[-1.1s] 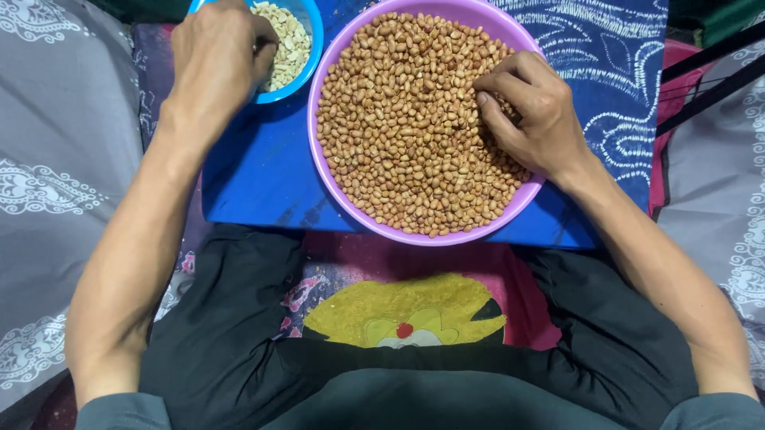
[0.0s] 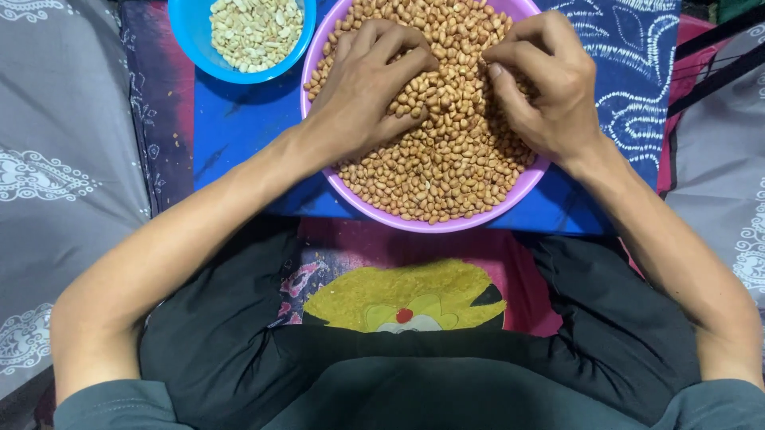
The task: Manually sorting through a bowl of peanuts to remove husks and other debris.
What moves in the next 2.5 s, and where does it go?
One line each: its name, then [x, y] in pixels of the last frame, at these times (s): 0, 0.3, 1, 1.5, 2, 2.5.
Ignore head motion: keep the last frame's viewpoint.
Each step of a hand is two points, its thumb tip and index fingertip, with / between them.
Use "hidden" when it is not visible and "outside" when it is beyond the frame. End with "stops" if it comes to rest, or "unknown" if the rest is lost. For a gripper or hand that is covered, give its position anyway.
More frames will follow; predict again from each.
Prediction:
left hand: [419, 114]/[432, 72] [412, 113]/[430, 69] [417, 108]/[429, 66] [426, 103]/[430, 60] [434, 119]/[444, 86] [411, 90]/[430, 75]
right hand: [491, 73]/[486, 65] [428, 204]/[420, 195] [455, 144]/[449, 128] [435, 111]/[459, 100] [478, 116]/[481, 111] [484, 129]/[471, 119]

